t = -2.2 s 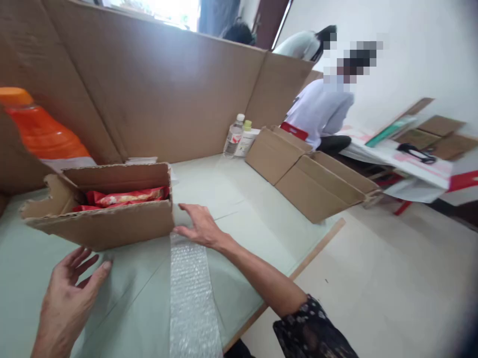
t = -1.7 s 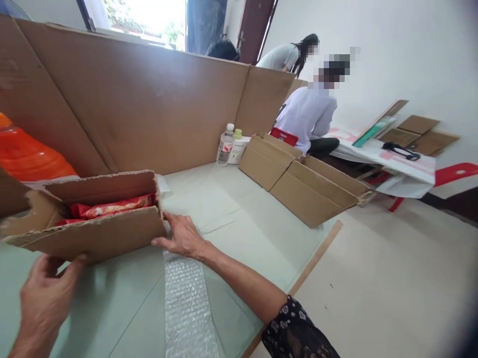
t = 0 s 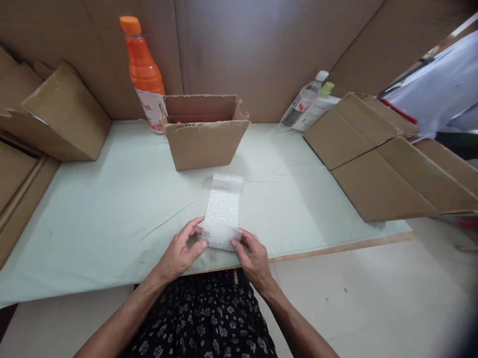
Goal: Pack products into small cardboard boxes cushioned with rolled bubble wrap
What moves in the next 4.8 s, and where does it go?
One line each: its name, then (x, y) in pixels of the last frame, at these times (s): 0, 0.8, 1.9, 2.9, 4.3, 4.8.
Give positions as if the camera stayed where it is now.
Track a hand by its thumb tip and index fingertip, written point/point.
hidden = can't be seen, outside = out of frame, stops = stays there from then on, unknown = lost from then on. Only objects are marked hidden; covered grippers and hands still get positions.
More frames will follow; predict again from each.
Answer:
cardboard box of red snack packets: (203, 133) (203, 133) (203, 133) (203, 133) (202, 110) (208, 125)
long bubble wrap strip: (223, 216) (217, 217) (209, 227) (216, 208) (207, 128) (214, 147)
left hand: (203, 238)/(204, 218) (204, 244)/(212, 235) (200, 239)/(205, 224) (197, 200)/(189, 178) (180, 149)/(186, 130) (190, 151)/(184, 145)
right hand: (234, 239)/(231, 230) (229, 242)/(221, 235) (220, 238)/(214, 229) (226, 212)/(221, 211) (224, 129)/(226, 134) (237, 149)/(238, 145)

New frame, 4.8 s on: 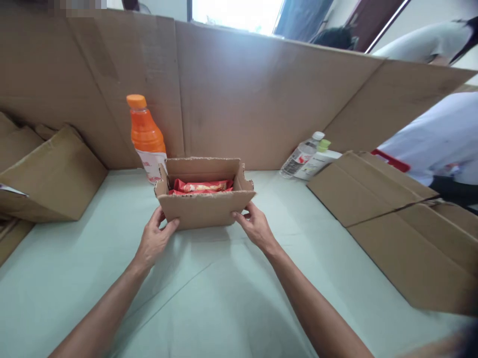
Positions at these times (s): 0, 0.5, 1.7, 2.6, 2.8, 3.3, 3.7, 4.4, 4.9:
cardboard box of red snack packets: (205, 196) (217, 235) (339, 197) (327, 194) stops
long bubble wrap strip: (211, 224) (218, 245) hidden hidden hidden hidden hidden hidden hidden
cardboard box of purple-white tissue packs: (54, 177) (54, 177) hidden (44, 174) (35, 191) (102, 301) (196, 230) stops
short bubble wrap sheet: hidden hidden hidden hidden hidden hidden hidden (207, 176) (271, 227)
left hand: (183, 218)/(178, 205) (185, 254)/(178, 240) (313, 222)/(315, 206) (19, 176)/(9, 165) (28, 207)/(29, 209) (53, 348)/(27, 324) (157, 269)/(144, 250) (163, 268)/(151, 256) (161, 266)/(150, 250)
right hand: (238, 213)/(238, 206) (257, 271)/(256, 254) (327, 238)/(333, 228) (206, 305)/(196, 285) (209, 303)/(198, 285) (184, 312)/(178, 270) (234, 231)/(227, 232) (218, 184)/(211, 179) (268, 211)/(262, 206)

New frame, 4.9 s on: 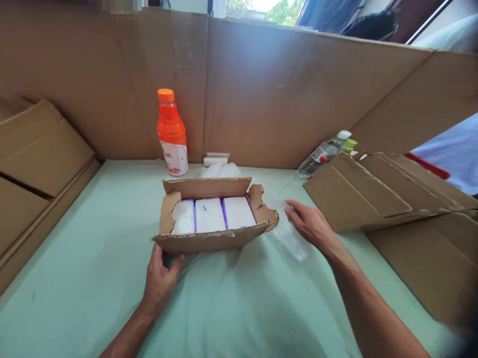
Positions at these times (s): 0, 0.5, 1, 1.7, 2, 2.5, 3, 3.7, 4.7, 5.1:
cardboard box of purple-white tissue packs: (214, 219) (210, 222) (210, 222) (210, 226) (210, 208) stops
short bubble wrap sheet: (288, 224) outside (210, 307) (212, 301) (212, 301) (220, 300) (217, 322) (204, 299) (232, 322) (225, 307)
left hand: (180, 250)/(170, 235) (226, 348)/(235, 308) (175, 299)/(181, 283) (168, 251)/(162, 233) (176, 251)/(173, 230) (176, 314)/(184, 294) (182, 278)/(186, 258) (188, 311)/(191, 277) (234, 345)/(236, 318) (181, 285)/(187, 263)
right hand: (286, 208)/(279, 203) (266, 330)/(248, 315) (239, 285)/(231, 271) (247, 244)/(245, 228) (245, 253)/(242, 235) (257, 288)/(251, 272) (243, 351)/(239, 302) (229, 352)/(225, 314) (297, 301)/(293, 284) (257, 296)/(252, 294)

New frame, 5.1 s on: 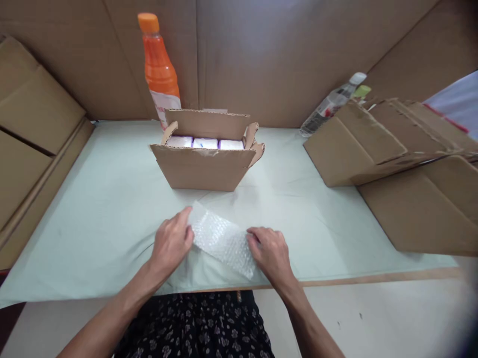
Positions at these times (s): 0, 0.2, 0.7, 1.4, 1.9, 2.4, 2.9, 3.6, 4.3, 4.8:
cardboard box of purple-white tissue packs: (205, 154) (205, 154) (205, 154) (205, 154) (205, 154) (205, 154) (207, 150) (415, 235) (420, 220) hidden
short bubble wrap sheet: (222, 240) (210, 230) (214, 229) (219, 128) (210, 143) (208, 138) (207, 133) hidden hidden hidden
left hand: (184, 225)/(189, 210) (177, 228)/(174, 211) (177, 226)/(179, 215) (175, 128)/(184, 134) (175, 139)/(169, 137) (160, 122)/(162, 124) (186, 167)/(179, 157) (339, 207)/(336, 189) (351, 256)/(360, 235) (218, 257)/(228, 248)
right hand: (249, 232)/(245, 232) (232, 215)/(230, 206) (252, 228)/(254, 216) (258, 121)/(251, 121) (246, 141)/(248, 147) (259, 135)/(248, 141) (238, 171)/(243, 166) (403, 272)/(407, 274) (383, 262)/(395, 256) (235, 236)/(232, 222)

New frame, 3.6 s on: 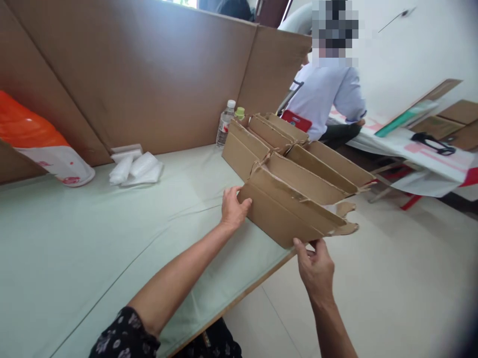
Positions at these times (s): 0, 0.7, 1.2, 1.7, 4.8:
cardboard box of purple-white tissue packs: (291, 207) (296, 193) hidden hidden (251, 188)
left hand: (248, 203)/(243, 188) (271, 238)/(273, 217) (148, 312)/(161, 292) unknown
right hand: (296, 237)/(303, 236) (289, 233)/(297, 223) (176, 269)/(169, 254) (155, 277)/(147, 264) (2, 246)/outside

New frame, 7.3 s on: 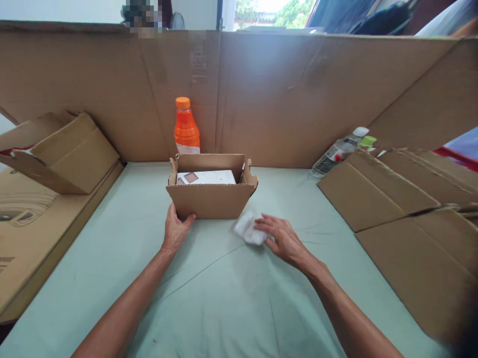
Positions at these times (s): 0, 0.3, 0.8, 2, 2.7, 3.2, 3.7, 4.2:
cardboard box holding a white carton: (211, 190) (212, 189) (205, 180) stops
long bubble wrap strip: (250, 229) (253, 243) (252, 240) (198, 295) (198, 279) (184, 296) (189, 278) (194, 264)
left hand: (193, 213)/(183, 200) (191, 212)/(182, 199) (192, 230)/(186, 215) (191, 249)/(191, 245) (197, 238)/(202, 224) (193, 230)/(194, 211) (172, 307)/(178, 270) (178, 274)/(176, 247)
right hand: (266, 239)/(253, 229) (242, 216)/(241, 198) (257, 232)/(260, 225) (210, 305)/(204, 281) (215, 336)/(208, 321) outside (206, 322)/(202, 329) (196, 335)/(187, 310)

